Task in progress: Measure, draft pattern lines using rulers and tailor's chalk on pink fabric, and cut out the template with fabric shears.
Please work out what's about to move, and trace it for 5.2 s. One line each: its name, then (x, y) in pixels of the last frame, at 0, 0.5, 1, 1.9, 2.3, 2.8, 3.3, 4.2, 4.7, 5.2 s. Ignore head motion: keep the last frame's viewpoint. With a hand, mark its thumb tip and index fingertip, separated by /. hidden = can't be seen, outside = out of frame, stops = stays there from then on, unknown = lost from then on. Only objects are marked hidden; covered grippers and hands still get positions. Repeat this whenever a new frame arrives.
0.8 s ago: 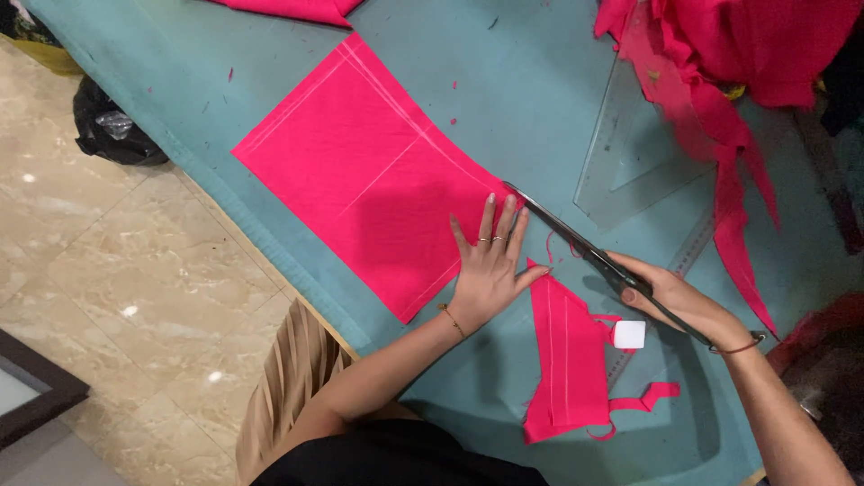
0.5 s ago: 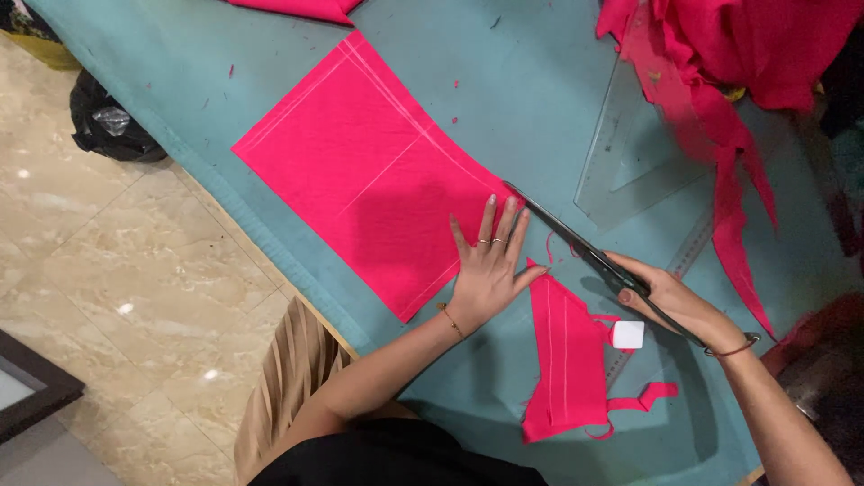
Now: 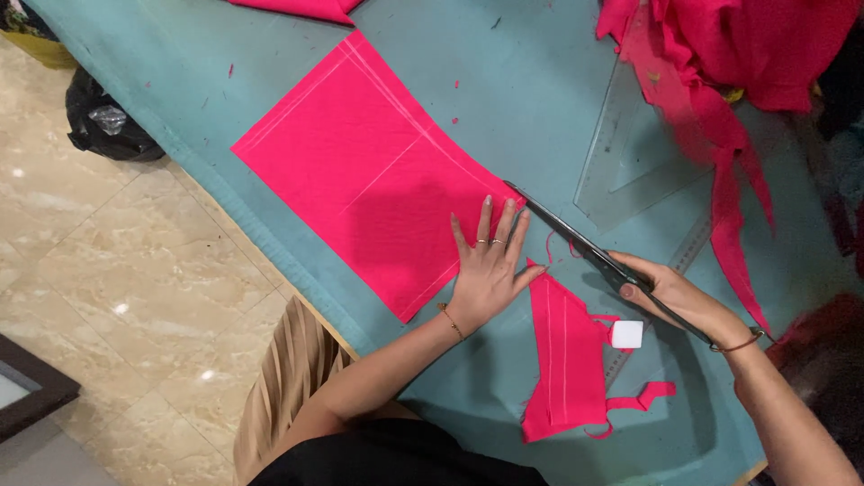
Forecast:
black fabric shears: (603, 261) (593, 253) (592, 252) (559, 184) (541, 168) stops
chalk-marked rectangular pink fabric panel: (378, 175) (378, 175) (378, 175) (378, 175) (375, 184) (392, 175) (384, 134) outside hidden hidden
large pink fabric remnant: (300, 8) (300, 8) (300, 8) (300, 8) (300, 8) (300, 8) (300, 8) (300, 8) outside outside
left hand: (543, 269)/(522, 209) (544, 269)/(522, 210) (545, 270)/(524, 210) (342, 211)/(332, 170) (260, 146)/(244, 96) (271, 120)/(272, 85) (291, 106)/(301, 102) outside outside (100, 51)/(123, 58)
right hand: (615, 290)/(605, 255) (604, 281)/(598, 247) (601, 281)/(596, 252) (557, 254)/(592, 224) (449, 311)/(480, 304) (400, 296)/(438, 308) (300, 187)/(318, 188) (294, 126)/(321, 112) outside (533, 320)/(545, 332)

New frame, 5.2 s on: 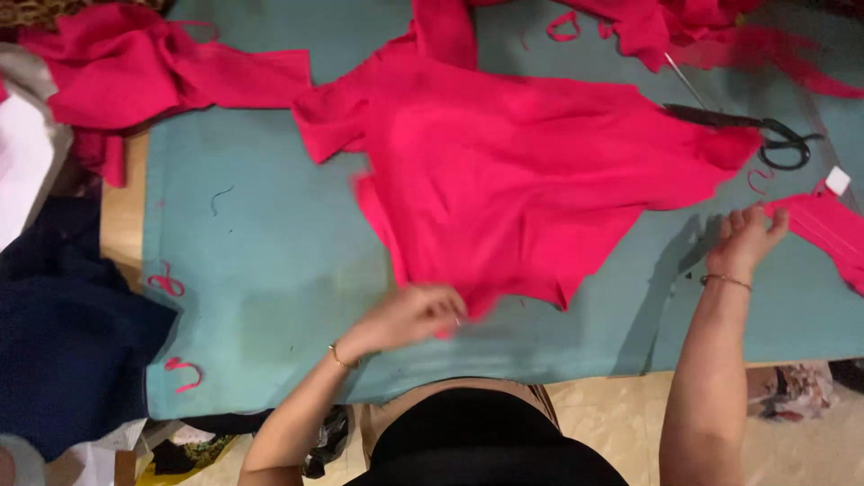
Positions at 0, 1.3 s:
large pink fabric remnant: (499, 169) (572, 209)
left hand: (453, 321)/(460, 313) (429, 213)/(437, 200)
right hand: (749, 205)/(764, 203) (608, 344)/(607, 308)

